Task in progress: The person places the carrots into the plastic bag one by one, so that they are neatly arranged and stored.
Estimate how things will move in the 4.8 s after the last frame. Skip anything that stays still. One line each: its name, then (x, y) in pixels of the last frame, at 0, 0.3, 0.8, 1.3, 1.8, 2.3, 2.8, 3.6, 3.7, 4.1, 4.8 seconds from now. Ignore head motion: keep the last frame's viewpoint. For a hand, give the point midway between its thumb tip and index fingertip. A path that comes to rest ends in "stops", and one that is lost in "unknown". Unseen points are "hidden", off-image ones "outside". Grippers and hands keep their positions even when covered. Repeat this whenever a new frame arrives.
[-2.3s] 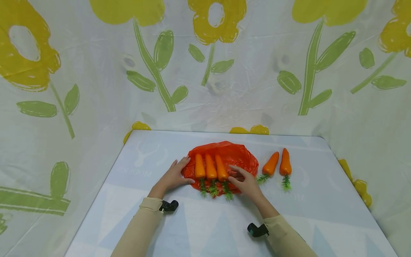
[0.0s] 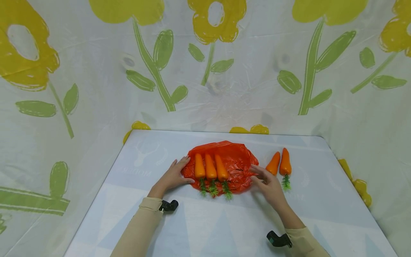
right hand: (250, 172) (254, 172) (260, 169) (267, 168) (273, 166) (279, 163) (284, 162) (286, 163) (286, 163) (284, 163) (282, 165)

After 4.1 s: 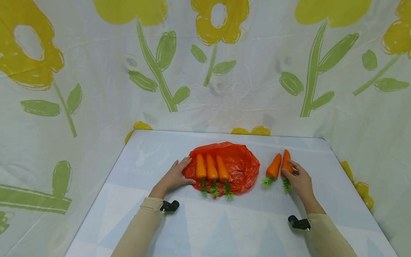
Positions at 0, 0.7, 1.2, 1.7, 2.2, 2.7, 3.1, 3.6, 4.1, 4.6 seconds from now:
orange toy carrot: (287, 166) (287, 166) (288, 168) (288, 173) (289, 175) (289, 176) (290, 175) (289, 175) (288, 174) (285, 174)
right hand: (285, 165) (284, 166) (285, 169) (286, 175) (287, 177) (289, 176) (290, 176) (289, 175) stops

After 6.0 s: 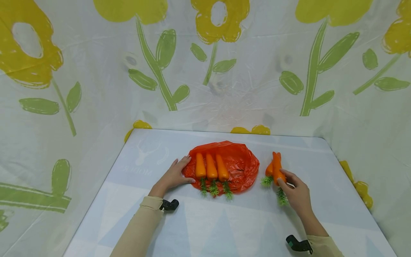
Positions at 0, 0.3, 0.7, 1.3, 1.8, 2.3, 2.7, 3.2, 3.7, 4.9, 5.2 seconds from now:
orange toy carrot: (279, 173) (277, 173) (274, 172) (270, 171) (266, 171) (262, 171) (259, 170) (255, 171) (251, 171) (240, 172) (236, 170)
right hand: (279, 174) (277, 174) (275, 174) (270, 174) (266, 175) (263, 176) (259, 176) (255, 176) (251, 176) (238, 175) (235, 174)

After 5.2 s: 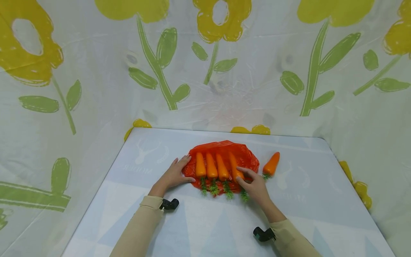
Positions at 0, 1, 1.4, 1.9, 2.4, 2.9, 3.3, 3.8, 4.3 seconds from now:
right hand: (235, 174) (230, 172) (230, 173) (231, 173) (233, 173) (236, 174) (238, 173) (243, 173) (247, 173)

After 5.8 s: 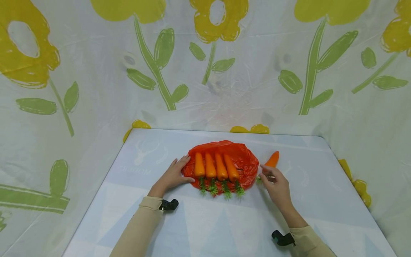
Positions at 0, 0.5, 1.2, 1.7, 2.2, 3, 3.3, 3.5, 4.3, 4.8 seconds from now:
orange toy carrot: (272, 163) (272, 163) (272, 163) (272, 163) (270, 164) (271, 164) (273, 165) (274, 166) (280, 170) (280, 171)
right hand: (260, 171) (264, 170) (268, 168) (270, 166) (269, 164) (267, 165) (270, 167) (272, 168) (279, 173) (279, 174)

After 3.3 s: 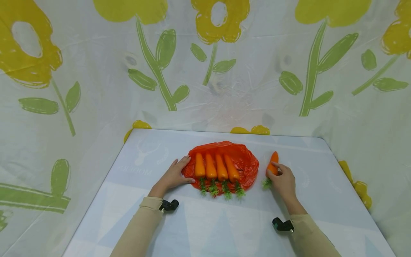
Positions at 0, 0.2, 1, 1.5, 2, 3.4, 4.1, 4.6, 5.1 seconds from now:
orange toy carrot: (273, 166) (275, 167) (280, 170) (280, 172) (280, 172) (277, 174) (275, 174) (272, 174) (270, 173)
right hand: (270, 168) (272, 169) (279, 174) (279, 175) (280, 175) (279, 177) (275, 177) (273, 178) (271, 177)

